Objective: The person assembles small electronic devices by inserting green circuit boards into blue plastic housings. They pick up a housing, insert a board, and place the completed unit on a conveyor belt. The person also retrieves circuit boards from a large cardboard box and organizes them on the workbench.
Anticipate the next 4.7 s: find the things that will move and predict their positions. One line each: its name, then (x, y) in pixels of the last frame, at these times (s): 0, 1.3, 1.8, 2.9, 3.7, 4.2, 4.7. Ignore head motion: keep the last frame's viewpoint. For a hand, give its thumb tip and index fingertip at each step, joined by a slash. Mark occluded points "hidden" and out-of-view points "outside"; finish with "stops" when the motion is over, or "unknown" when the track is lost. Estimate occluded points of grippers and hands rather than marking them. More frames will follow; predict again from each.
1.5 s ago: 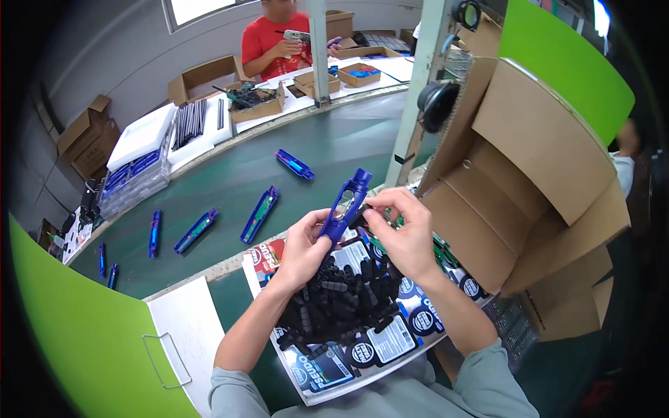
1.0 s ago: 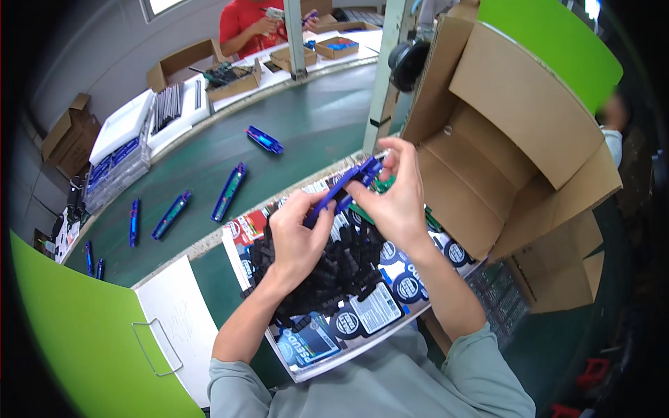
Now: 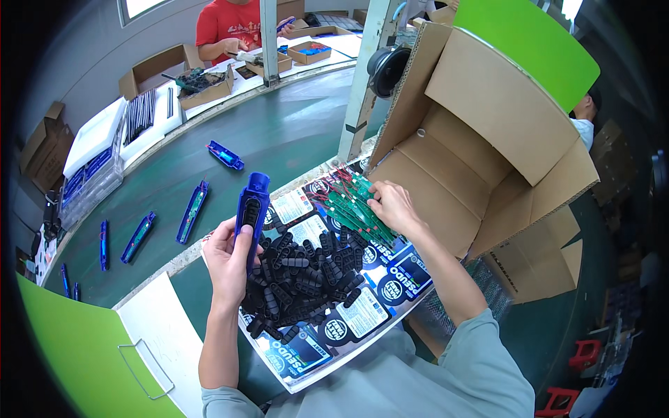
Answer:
blue plastic housing: (251, 219) (289, 218) (291, 220) (301, 227) (293, 225) (239, 169) (222, 173)
black rubber button strip: (251, 214) (279, 219) (278, 215) hidden hidden hidden hidden
green circuit board with wires: (370, 199) (352, 205) (314, 228) (286, 231) (288, 224) (235, 170) (227, 170)
left hand: (247, 226)/(252, 222) (275, 233)/(279, 225) (267, 229)/(279, 214) (277, 239)/(285, 218) (283, 242)/(286, 221) (225, 181)/(224, 172) (221, 181)/(213, 166)
right hand: (372, 202)/(373, 192) (353, 195)/(349, 184) (327, 200)/(327, 180) (292, 220)/(301, 190) (288, 216)/(296, 196) (337, 255)/(342, 229) (329, 303)/(334, 264)

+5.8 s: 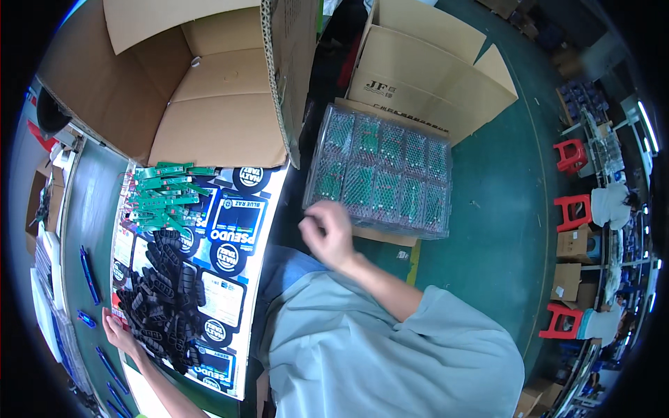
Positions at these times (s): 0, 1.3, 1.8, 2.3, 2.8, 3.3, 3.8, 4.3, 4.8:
clear plastic compartment tray: (383, 171) (406, 180) (371, 230) (377, 238) (366, 197) (354, 205) (343, 209) (326, 132) (268, 124)
left hand: (107, 317)/(106, 308) (295, 230)/(297, 221) (282, 268)/(284, 252) (260, 261)/(278, 249) (296, 244)/(297, 243) (284, 234)/(295, 230) (260, 254)/(267, 249) (238, 272)/(242, 269) (239, 305)/(237, 302)
right hand: (304, 223)/(311, 214) (409, 241)/(414, 245) (435, 246)/(443, 237) (481, 235)/(476, 233) (422, 217)/(428, 200) (460, 171)/(447, 165) (423, 171)/(416, 164) (336, 140)/(346, 132) (279, 152)/(293, 145)

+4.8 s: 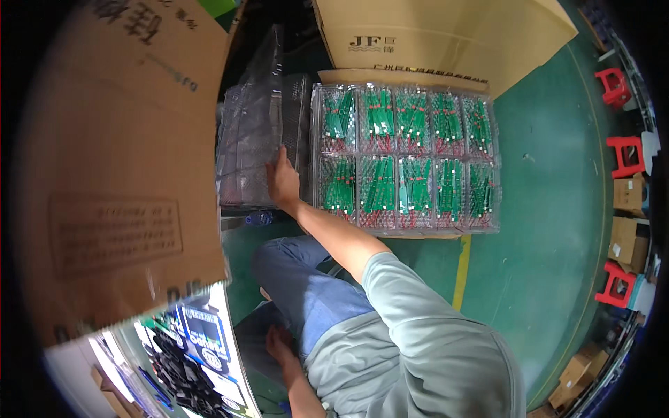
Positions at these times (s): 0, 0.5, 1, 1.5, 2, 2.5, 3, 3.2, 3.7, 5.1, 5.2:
clear plastic compartment tray: (254, 125) (252, 129) (264, 140) (263, 142) (259, 141) (264, 144) (265, 141) (264, 140) (264, 140) hidden hidden
left hand: (273, 329)/(271, 324) (278, 333)/(278, 328) (280, 336)/(280, 333) (283, 337)/(285, 335) (286, 337)/(287, 335) (287, 335)/(287, 333) (288, 330)/(289, 328) (286, 322)/(285, 319) (278, 332)/(275, 328) (302, 340)/(296, 333) (302, 344)/(296, 337)
right hand: (268, 164)/(284, 147) (272, 159)/(285, 150) (290, 172)/(304, 171) (295, 175)/(306, 176) (287, 170)/(294, 168) (291, 178)/(304, 179) (289, 192)/(305, 189) (255, 193)/(268, 179) (358, 285)/(360, 278) (306, 377)/(305, 367) (302, 381)/(303, 371)

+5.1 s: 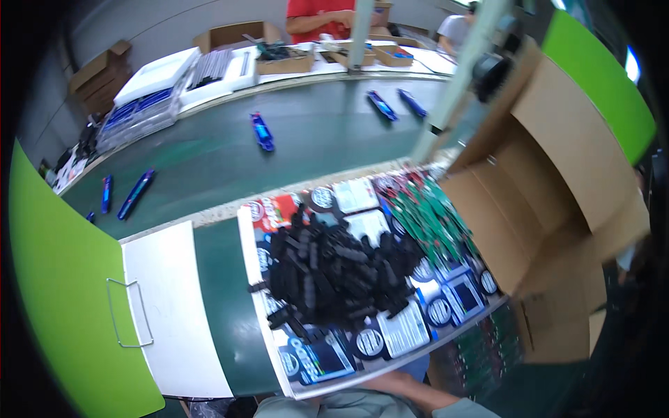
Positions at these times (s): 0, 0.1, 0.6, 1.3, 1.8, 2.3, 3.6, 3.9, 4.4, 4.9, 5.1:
black rubber button strip: hidden hidden hidden hidden hidden hidden hidden hidden hidden (248, 282) (257, 263)
left hand: (334, 346)/(330, 336) (332, 349)/(327, 338) (332, 335)/(327, 325) (327, 396)/(319, 385) (334, 397)/(326, 385) (374, 390)/(373, 372) (276, 244)/(269, 216) (258, 198)/(262, 187) (271, 209)/(270, 200) (254, 286)/(254, 273) (258, 276)/(260, 263)
right hand: (350, 374)/(350, 367) (352, 375)/(351, 369) (339, 381)/(338, 378) outside outside outside (420, 310)/(425, 286) (449, 336)/(451, 319) (460, 337)/(453, 317) (457, 328)/(450, 316) (452, 324)/(448, 316)

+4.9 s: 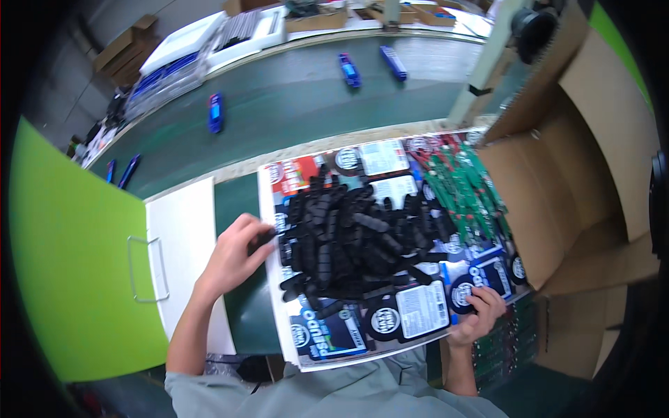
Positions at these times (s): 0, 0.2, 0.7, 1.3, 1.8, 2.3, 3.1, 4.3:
black rubber button strip: (262, 239) (271, 220) hidden hidden hidden hidden hidden hidden
blue plastic housing: (393, 62) (393, 62) (393, 62) (393, 62) (365, 57) (382, 141) (357, 153) (360, 174)
black rubber button strip: hidden hidden hidden (426, 236) (455, 220) (459, 182) (361, 165) (341, 170)
left hand: (268, 244)/(269, 231) (271, 234)/(273, 221) (366, 213)/(384, 200) (379, 81)/(372, 74) (353, 71)/(348, 66) (348, 173)/(354, 147) (350, 183)/(354, 159) (334, 185)/(339, 162)
right hand: (473, 316)/(469, 300) (469, 310)/(468, 300) (433, 258)/(439, 230) (416, 236)/(420, 225) (438, 217)/(438, 203) (471, 178)/(470, 169) (380, 162)/(381, 149) (477, 208)/(481, 201)

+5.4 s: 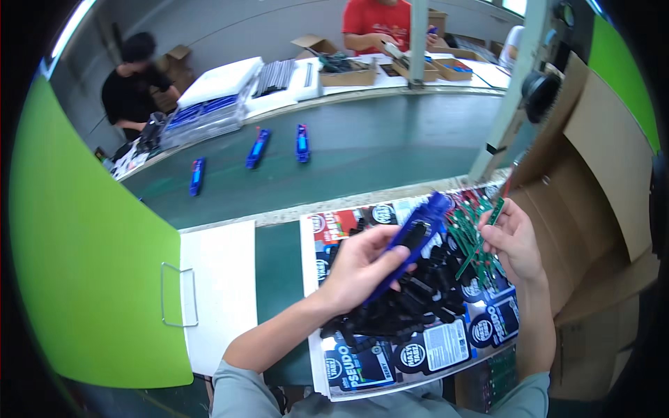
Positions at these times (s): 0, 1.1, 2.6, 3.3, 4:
blue plastic housing: (408, 245) (387, 229) (410, 235) (324, 163) (296, 149)
black rubber button strip: (412, 239) (390, 218) hidden hidden hidden
green circuit board with wires: (481, 239) (441, 236) (412, 227) (325, 158) (298, 148)
left hand: (408, 250)/(412, 233) (390, 229)/(393, 216) (405, 244)/(409, 215) (324, 162)/(324, 151) (284, 135)/(285, 124)
right hand: (485, 229)/(490, 210) (467, 208)/(469, 188) (415, 222)/(436, 186) (485, 298)/(491, 286) (490, 388)/(496, 384)

